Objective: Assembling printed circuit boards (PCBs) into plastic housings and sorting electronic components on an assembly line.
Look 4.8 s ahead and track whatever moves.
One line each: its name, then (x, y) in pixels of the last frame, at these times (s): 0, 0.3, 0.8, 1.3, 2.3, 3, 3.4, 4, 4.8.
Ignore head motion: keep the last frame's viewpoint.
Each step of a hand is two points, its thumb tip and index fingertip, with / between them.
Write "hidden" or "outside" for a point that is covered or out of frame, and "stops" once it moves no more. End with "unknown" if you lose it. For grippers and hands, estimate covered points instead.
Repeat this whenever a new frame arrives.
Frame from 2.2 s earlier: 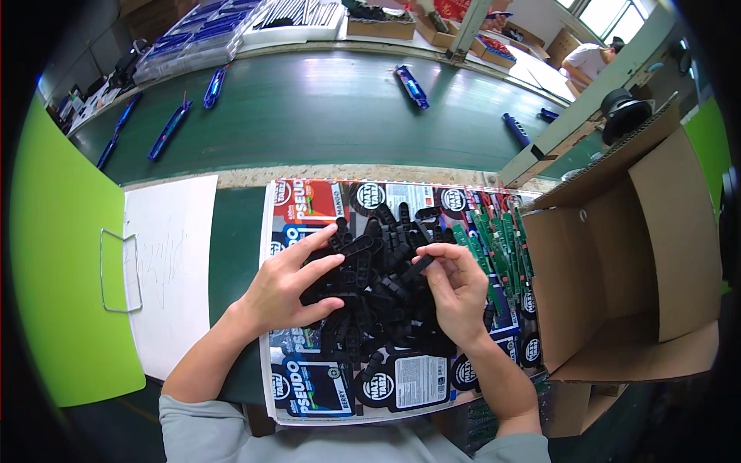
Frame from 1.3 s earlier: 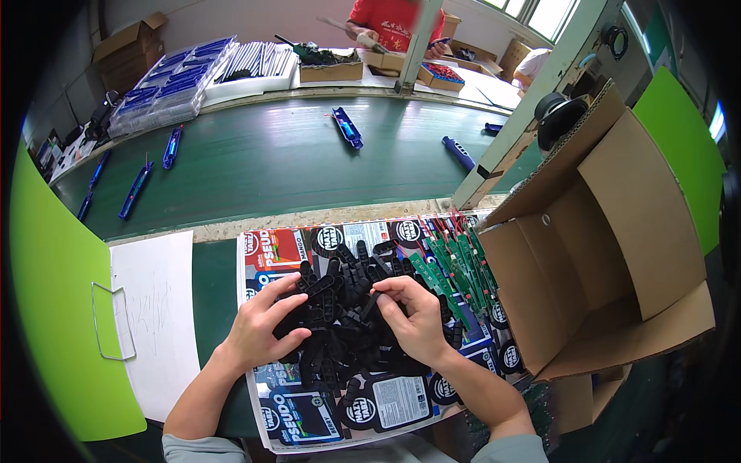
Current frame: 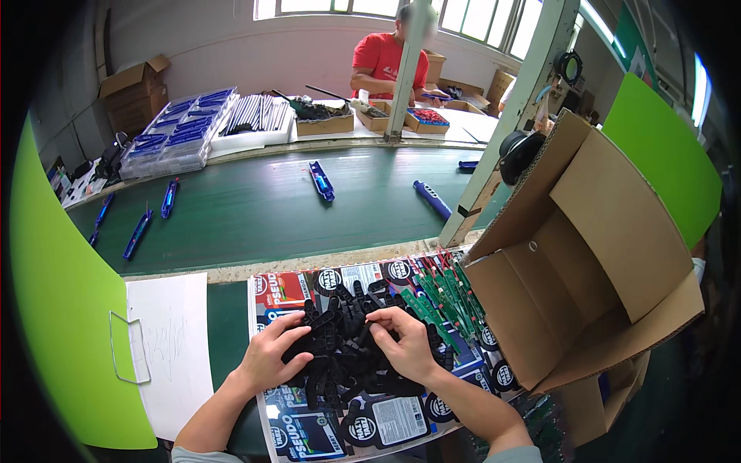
blue plastic housing: (433, 200) (433, 200) (433, 200) (433, 200) (390, 215) (390, 306) (400, 310) (340, 313) (351, 303)
green circuit board with red wires: hidden hidden hidden hidden hidden hidden hidden (409, 295) (427, 308)
black rubber button pad: (364, 332) (365, 336) (359, 336) (350, 336) hidden (376, 308) (368, 317) (310, 314) (351, 300)
left hand: (312, 357)/(307, 330) (311, 361)/(306, 333) (308, 356)/(300, 329) (273, 302)/(279, 297) (363, 217)/(365, 206) (370, 322)/(368, 307) (356, 323)/(356, 310) (305, 322)/(304, 317) (342, 314)/(344, 299)
right hand: (372, 327)/(369, 317) (373, 332)/(369, 322) (367, 331)/(364, 321) (356, 334)/(353, 324) (369, 326)/(368, 315) (386, 305)/(393, 299) (379, 311)/(408, 275) (411, 303)/(416, 295) (426, 280)/(430, 275)

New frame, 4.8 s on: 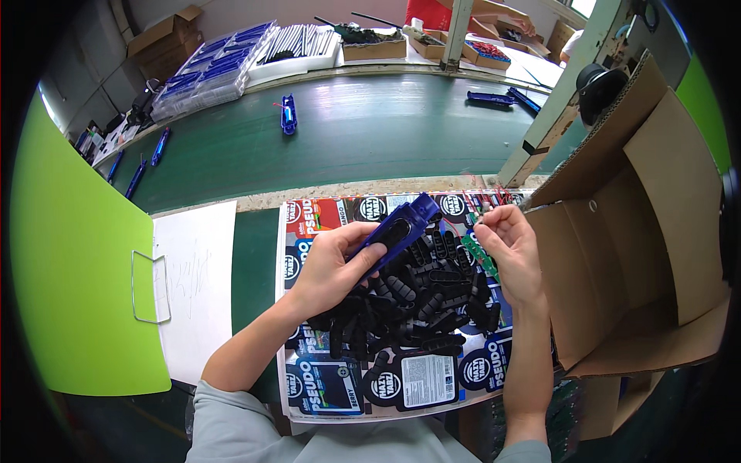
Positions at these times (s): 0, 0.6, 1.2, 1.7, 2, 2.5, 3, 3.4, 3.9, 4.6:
blue plastic housing: (394, 235) (400, 250) (412, 254) (418, 253) (424, 258) (423, 262) (321, 150) (323, 143) (324, 127) (271, 155)
blue plastic housing: (491, 100) (491, 100) (491, 100) (491, 100) (491, 100) (491, 100) (491, 100) (491, 100) (491, 100) (440, 97)
green circuit board with red wires: (480, 253) (420, 279) (413, 273) (414, 270) (424, 263) (422, 265) (321, 147) (325, 143) (302, 147) (272, 155)
black rubber button pad: (395, 234) (414, 237) (423, 248) (428, 253) hidden hidden hidden hidden hidden hidden
left hand: (382, 249)/(387, 232) (392, 249)/(409, 227) (400, 260)/(418, 239) (405, 264)/(422, 244) (410, 281)/(423, 249) (403, 285)/(415, 248) (310, 164)/(315, 144) (307, 154)/(313, 140) (319, 129)/(322, 114) (419, 109)/(410, 103)
right hand: (483, 220)/(488, 214) (462, 253)/(477, 236) (445, 264)/(462, 248) (437, 262)/(454, 249) (430, 259)/(460, 241) (432, 253)/(461, 213) (406, 266)/(407, 242) (407, 271)/(411, 257) (420, 260)/(428, 259) (412, 278)/(405, 261)

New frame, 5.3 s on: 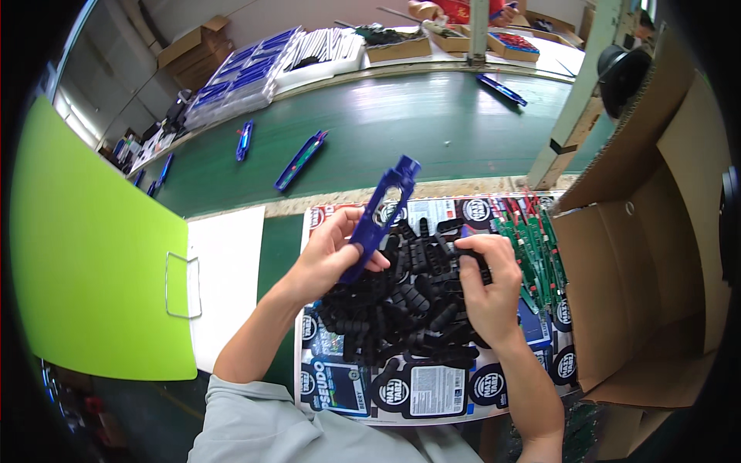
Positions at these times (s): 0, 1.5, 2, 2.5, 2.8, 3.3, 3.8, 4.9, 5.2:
blue plastic housing: (377, 220) (393, 289) (368, 271) (353, 274) (342, 267) (371, 278) (375, 280) (386, 287) (389, 285)
green circuit board with red wires: hidden hidden (485, 253) (498, 241) (440, 289) (380, 301) (378, 300) (381, 293) (386, 290)
black rubber button pad: (469, 257) (401, 297) (375, 269) (385, 267) (386, 255) (409, 266) (411, 271) hidden hidden
left hand: (362, 246)/(376, 214) (379, 298)/(379, 287) (362, 279)/(363, 267) (372, 283)/(371, 272) (368, 281)/(374, 257) (374, 293)/(396, 265) (377, 297)/(399, 267) (390, 317)/(407, 275) (388, 315)/(405, 275)
right hand: (465, 258)/(460, 245) (415, 289)/(435, 246) (493, 258)/(497, 246) (522, 242)/(515, 211) (500, 266)/(518, 236) (433, 298)/(447, 278) (430, 298)/(441, 279) (423, 281)/(462, 237) (417, 279)/(439, 255)

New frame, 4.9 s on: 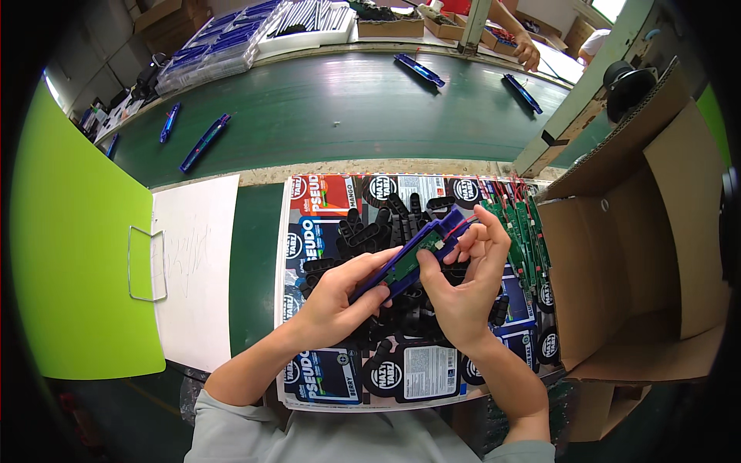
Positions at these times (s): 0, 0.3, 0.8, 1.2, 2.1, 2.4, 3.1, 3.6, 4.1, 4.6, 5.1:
blue plastic housing: (411, 256) (415, 254) (357, 190) (319, 117) (257, 125) stops
green circuit board with red wires: (410, 262) (414, 259) (358, 184) (320, 116) (259, 122) stops
left hand: (385, 294)/(403, 249) (382, 291)/(400, 250) (325, 218)/(333, 185) (295, 134)/(294, 122) (241, 155)/(242, 149) (258, 166)/(259, 163) (254, 173)/(256, 169) (248, 179)/(252, 175) (248, 178)/(252, 175) (246, 175)/(250, 172) (357, 284)/(366, 226)
right hand: (421, 256)/(465, 212) (414, 254)/(437, 230) (419, 259)/(431, 234) (402, 267)/(395, 245) (411, 262)/(415, 251) (416, 262)/(421, 252) (418, 265)/(422, 255) (407, 268)/(412, 259) stops

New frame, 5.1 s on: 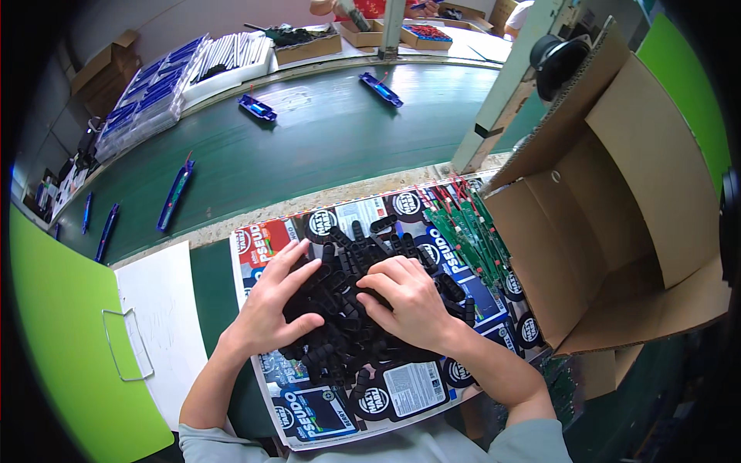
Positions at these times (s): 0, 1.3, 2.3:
left hand: (322, 320)/(316, 263) (311, 312)/(301, 261) (334, 316)/(331, 271)
right hand: (361, 298)/(364, 286) (340, 291)/(351, 281) (370, 290)/(365, 279)

